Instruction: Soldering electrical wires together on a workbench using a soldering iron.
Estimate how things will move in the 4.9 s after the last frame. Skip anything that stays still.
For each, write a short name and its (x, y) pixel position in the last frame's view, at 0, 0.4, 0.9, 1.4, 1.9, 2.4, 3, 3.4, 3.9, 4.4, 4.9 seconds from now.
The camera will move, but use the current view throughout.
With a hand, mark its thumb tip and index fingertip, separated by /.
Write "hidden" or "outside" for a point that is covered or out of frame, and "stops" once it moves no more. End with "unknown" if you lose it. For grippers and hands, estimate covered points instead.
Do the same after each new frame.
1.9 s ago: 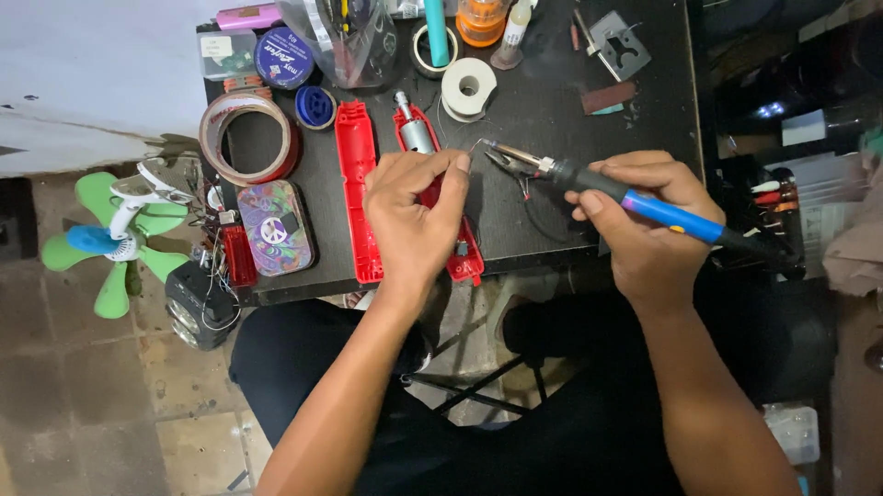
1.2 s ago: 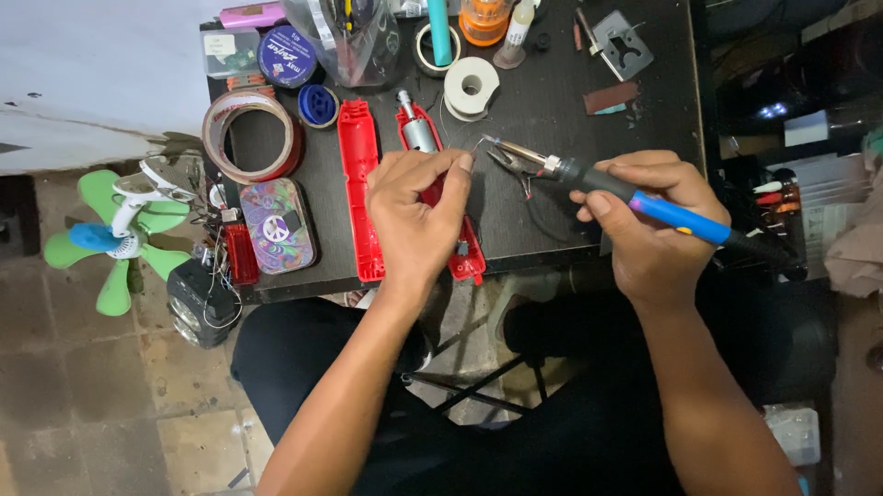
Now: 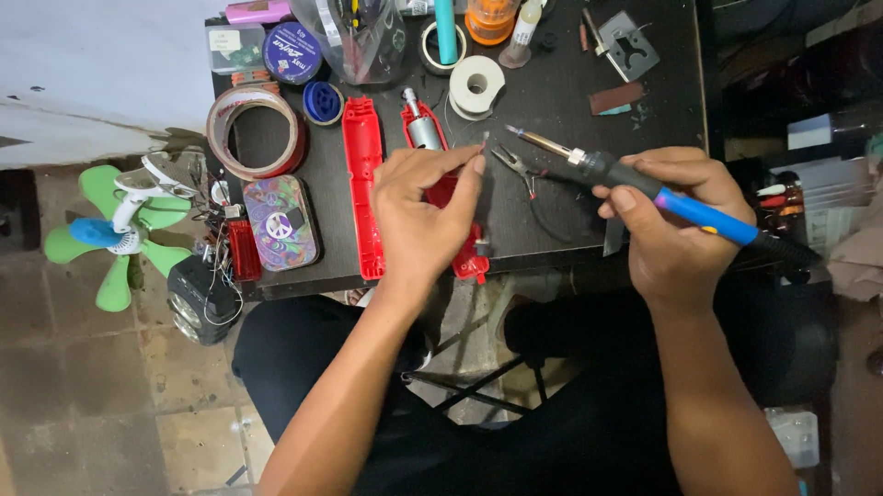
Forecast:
blue and black soldering iron: (660, 197) (698, 185) (707, 186) (721, 189) (727, 189) (735, 187) (738, 188) (747, 177) (829, 173) (833, 175) (826, 174)
short piece of solder wire: (484, 142) (463, 152) hidden hidden hidden hidden hidden hidden hidden (475, 246) (475, 246)
red and black wires with small connector: (481, 248) (481, 248) (493, 251) (502, 252) (495, 241) (490, 232) hidden hidden hidden hidden hidden
left hand: (479, 160)/(483, 155) (451, 164)/(459, 167) (499, 260)/(546, 230) (480, 246)/(489, 239) (439, 247)/(442, 251) (482, 238)/(477, 227) (477, 263)/(454, 230) (498, 220)/(482, 210) (504, 144)/(514, 157) (512, 136)/(508, 151) (530, 133)/(526, 135)
right hand: (617, 184)/(635, 168) (658, 168)/(674, 157) (664, 168)/(685, 157) (673, 172)/(700, 159) (680, 172)/(706, 157) (687, 172)/(712, 155) (690, 173)/(715, 156) (706, 163)/(724, 145) (800, 150)/(817, 134) (803, 153)/(817, 139) (795, 156)/(809, 141)

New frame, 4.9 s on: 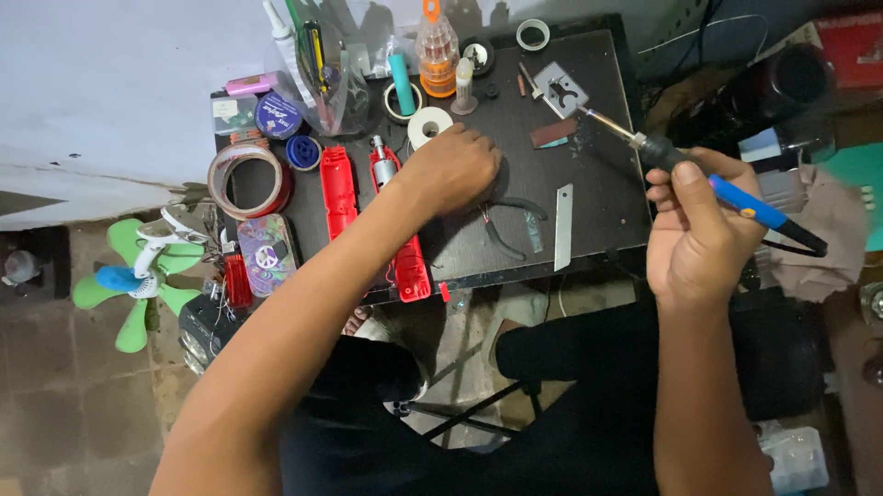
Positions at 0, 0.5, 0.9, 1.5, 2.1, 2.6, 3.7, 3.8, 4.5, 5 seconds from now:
left hand: (486, 166)/(484, 168) (480, 173)/(468, 172) (457, 182)/(455, 180) (472, 196)/(472, 189) (470, 193)/(478, 176) (471, 195)/(471, 192) (468, 191)/(470, 191) (464, 189)/(468, 192) (470, 199)/(473, 189) (469, 204)/(477, 181)

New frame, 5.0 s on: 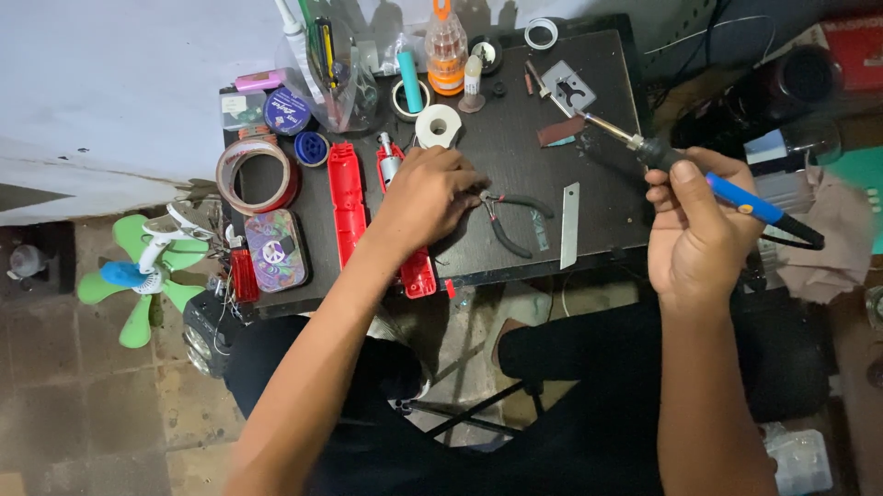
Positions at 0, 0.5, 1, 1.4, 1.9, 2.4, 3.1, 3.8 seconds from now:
blue and black soldering iron: (706, 178) (704, 178) (702, 178) (683, 173) (683, 172) (679, 171) (670, 173) (610, 159)
short piece of solder wire: (441, 262) (441, 262) (441, 262) (446, 250) (453, 235) (460, 219) (460, 207) (476, 197)
left hand: (476, 203)/(485, 180) (476, 199)/(482, 188) (466, 214)/(459, 206) (426, 266)/(432, 255) (430, 254)/(442, 259) (455, 223)/(452, 220) (454, 210)/(454, 207) (465, 206)/(468, 200)
right hand: (679, 165)/(688, 154) (679, 165)/(688, 153) (674, 168)/(689, 150) (661, 165)/(669, 152) (658, 163)/(668, 151) (656, 166)/(667, 149) (647, 165)/(658, 153) (597, 158)/(600, 145)

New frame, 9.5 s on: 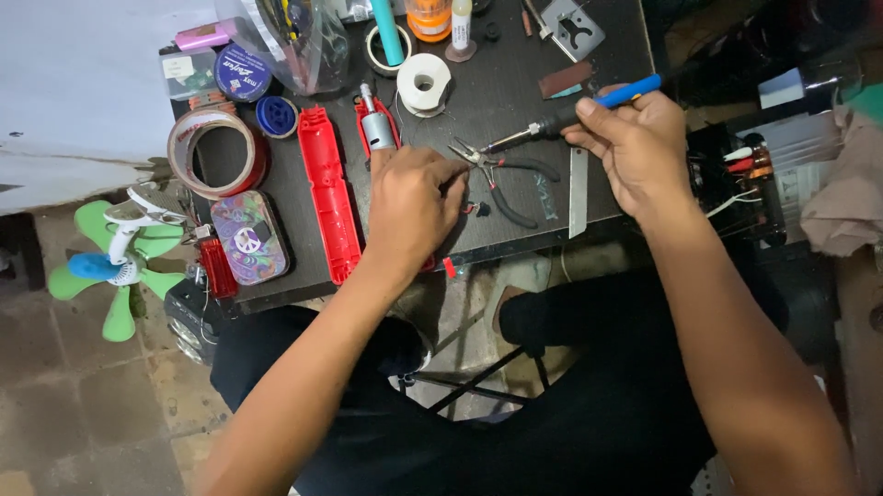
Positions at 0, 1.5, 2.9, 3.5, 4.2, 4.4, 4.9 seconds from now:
blue and black soldering iron: (596, 103) (674, 84) (692, 82) (700, 79) (695, 80) (696, 79) (677, 83)
silver utility knife blade: (578, 193) (598, 185) stops
left hand: (460, 179)/(465, 168) (595, 267)/(601, 206) (546, 237)/(566, 209) (459, 155)/(470, 132) (440, 102)/(456, 80) (418, 103)/(436, 90) (439, 101)/(433, 124)
right hand: (581, 106)/(599, 95) (659, 84)/(670, 78) (676, 83)/(690, 75) (688, 74)/(694, 73) (686, 73)/(690, 74) (689, 71)/(695, 71) (671, 75)/(675, 77)

